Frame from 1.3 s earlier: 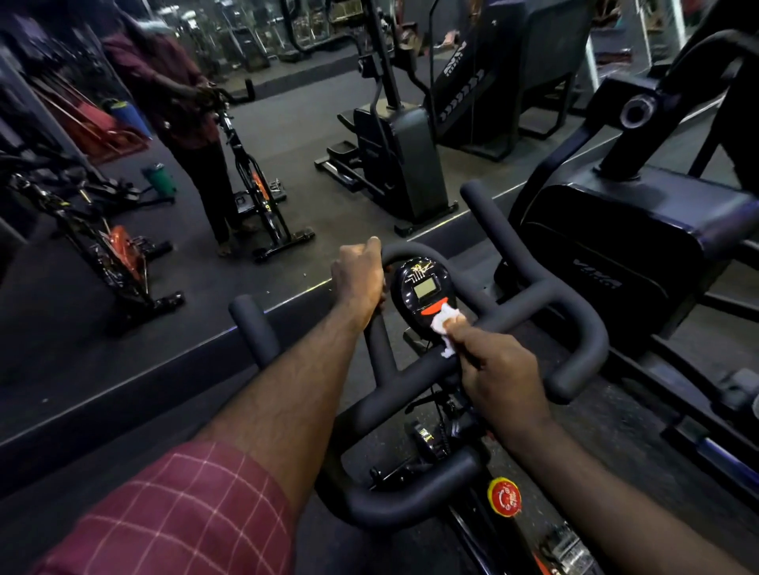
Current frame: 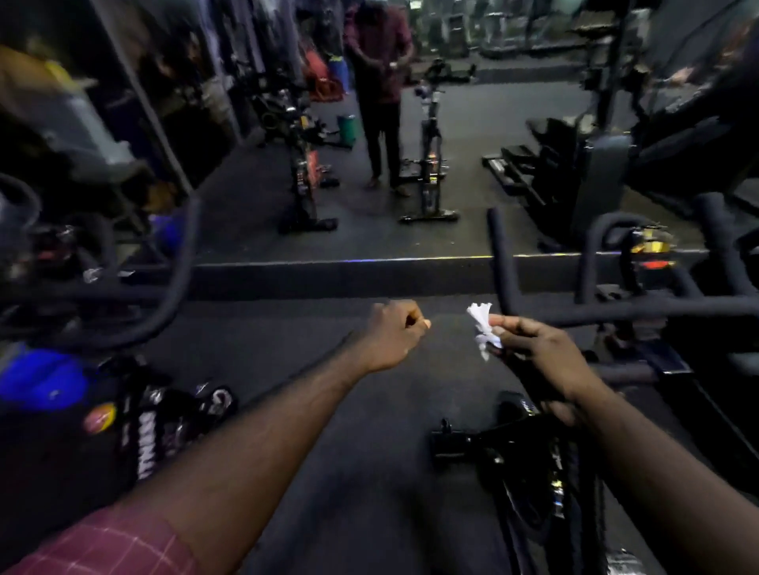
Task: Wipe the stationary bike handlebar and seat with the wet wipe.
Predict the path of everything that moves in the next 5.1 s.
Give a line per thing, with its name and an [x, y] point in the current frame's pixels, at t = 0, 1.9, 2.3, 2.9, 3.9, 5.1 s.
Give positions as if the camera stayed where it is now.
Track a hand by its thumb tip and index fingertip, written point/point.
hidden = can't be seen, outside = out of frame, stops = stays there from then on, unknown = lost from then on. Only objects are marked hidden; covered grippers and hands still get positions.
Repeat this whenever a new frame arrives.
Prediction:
white wet wipe: [483, 328] outside outside outside outside outside
left hand: [428, 323]/[420, 335] outside outside outside outside outside
right hand: [494, 336]/[484, 324] outside outside outside outside outside

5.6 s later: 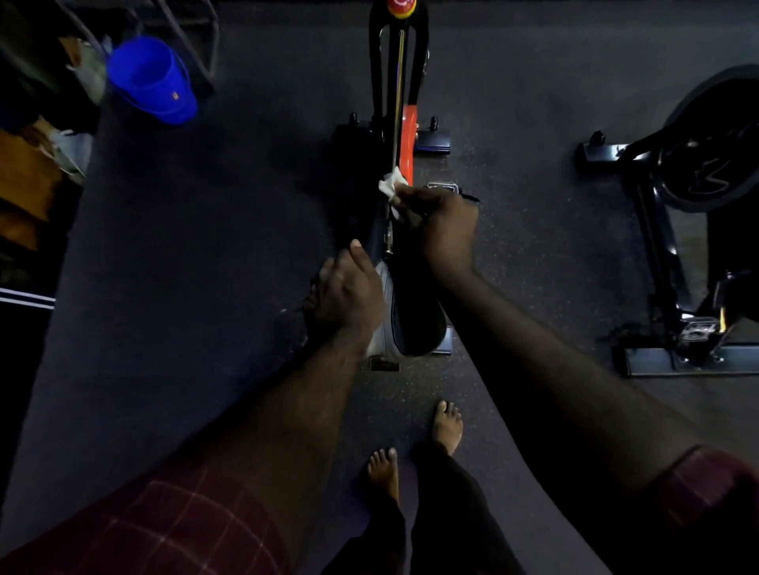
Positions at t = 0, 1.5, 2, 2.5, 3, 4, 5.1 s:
white wet wipe: [393, 187] [364, 205] [327, 319] [306, 318] [307, 312] [364, 172] [374, 282]
left hand: [352, 241]/[356, 265] [294, 318]/[317, 305] [279, 378]/[329, 339] [260, 399]/[323, 355] [248, 346]/[308, 317] [332, 258]/[350, 279] [333, 265]/[354, 278]
right hand: [396, 200]/[402, 188] [389, 223]/[364, 220] [375, 336]/[330, 329] [362, 331]/[320, 318] [350, 343]/[314, 324] [369, 170]/[381, 188] [381, 326]/[375, 302]

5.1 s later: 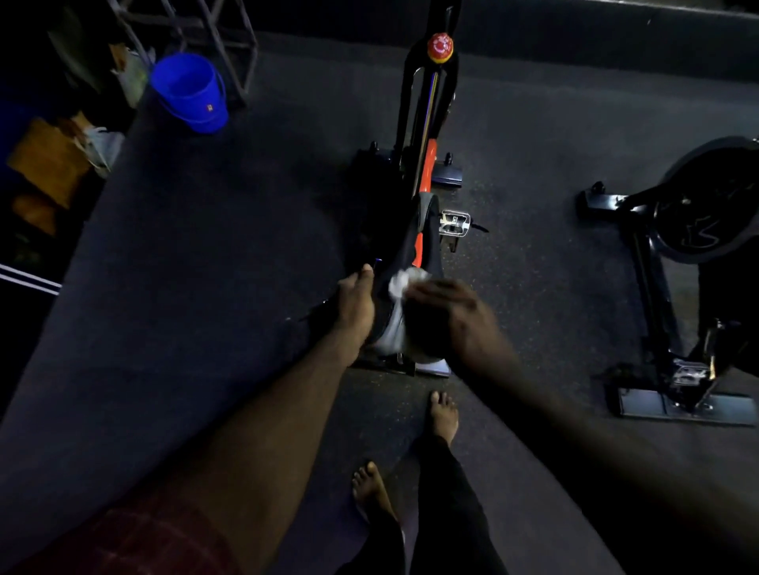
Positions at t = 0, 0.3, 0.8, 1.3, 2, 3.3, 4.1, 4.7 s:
white wet wipe: [406, 282] [381, 333] [418, 361] [420, 369] [457, 297] [400, 217] [331, 333] [337, 335]
left hand: [364, 266]/[380, 281] [354, 284]/[372, 294] [404, 252]/[382, 265] [410, 261]/[381, 270] [409, 260]/[381, 271] [382, 257]/[365, 265] [316, 376]/[387, 362] [382, 382]/[381, 372]
right hand: [410, 322]/[403, 301] [418, 367]/[381, 339] [449, 377]/[426, 358] [426, 375]/[429, 363] [455, 311]/[451, 300] [421, 196]/[412, 182] [341, 322]/[344, 306] [409, 358]/[398, 345]

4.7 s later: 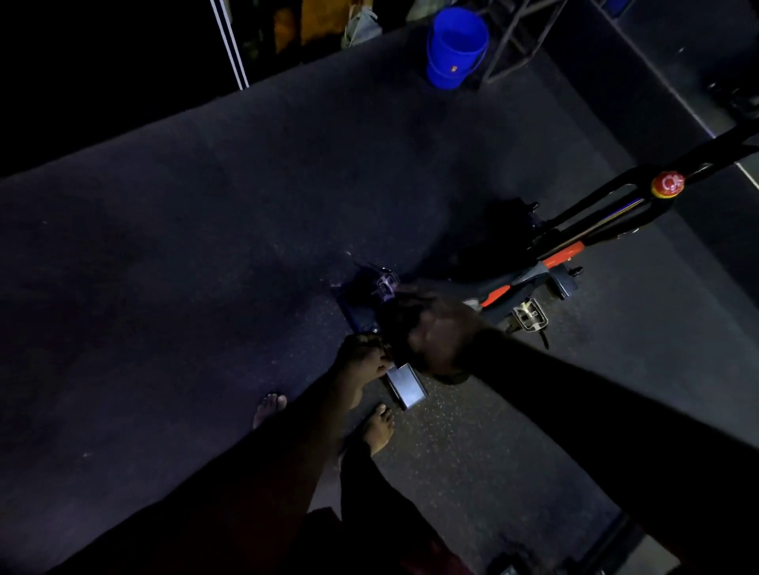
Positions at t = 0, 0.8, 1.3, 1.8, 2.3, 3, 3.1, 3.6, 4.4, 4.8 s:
white wet wipe: [387, 287] [550, 262] [479, 321] [478, 357] outside outside outside outside outside outside
left hand: [374, 350]/[379, 344] [466, 275]/[449, 295] [456, 283]/[454, 281] [443, 329]/[451, 330] outside outside outside outside outside outside
right hand: [414, 351]/[414, 337] [561, 268]/[548, 284] [439, 342]/[449, 328] [458, 376]/[447, 368] outside outside outside outside outside outside

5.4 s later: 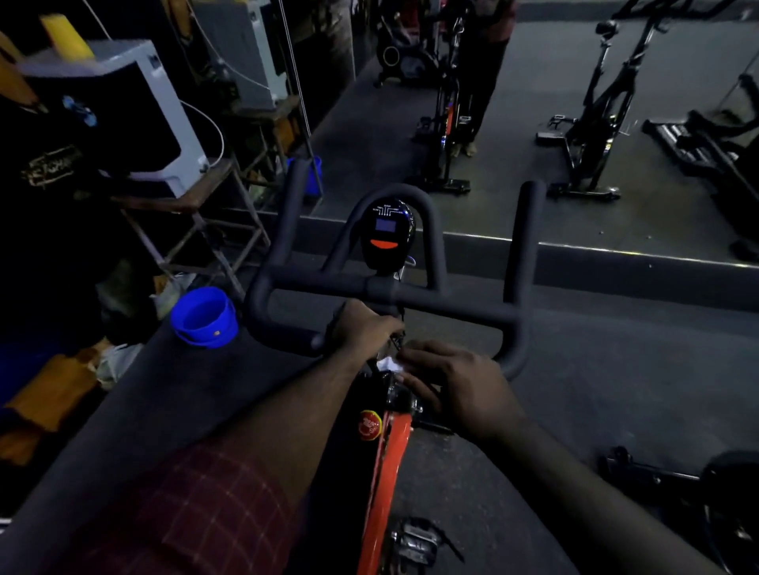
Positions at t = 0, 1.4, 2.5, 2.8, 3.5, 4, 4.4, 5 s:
white wet wipe: [389, 364] [402, 355] [439, 362] [502, 357] [531, 330] [472, 312] [420, 284] [443, 221]
right hand: [398, 376]/[393, 356] [414, 352]/[417, 351] [432, 390]/[432, 355] [505, 384]/[506, 356] [533, 343]/[528, 330] [473, 338]/[462, 336] [434, 307]/[418, 309] [461, 232]/[446, 219]

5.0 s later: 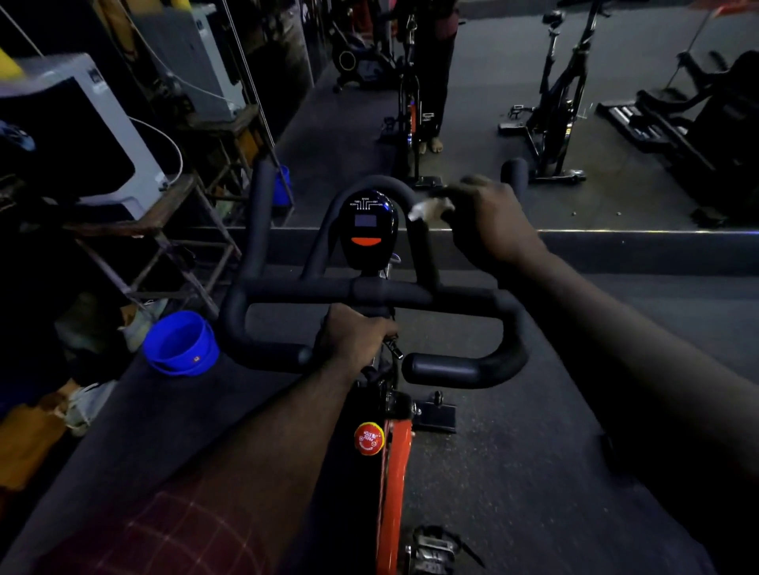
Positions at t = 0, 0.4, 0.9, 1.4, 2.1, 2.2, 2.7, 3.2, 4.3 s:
white wet wipe: [429, 210] [397, 186] [382, 161] [373, 171] [421, 194] [436, 195] [433, 213] [429, 267] [504, 288]
left hand: [400, 327]/[380, 327] [400, 326]/[381, 325] [401, 324]/[378, 327] [400, 325]/[381, 325] [398, 327]/[385, 325] [400, 328]/[385, 328] [402, 326]/[381, 329] [401, 328]/[383, 330] [428, 311]/[411, 302]
right hand: [449, 219]/[431, 207] [409, 195]/[409, 182] [383, 192]/[374, 195] [384, 185]/[388, 197] [443, 218]/[425, 211] [445, 206]/[434, 213] [433, 196]/[449, 216] [435, 278]/[436, 283] [512, 307]/[509, 298]

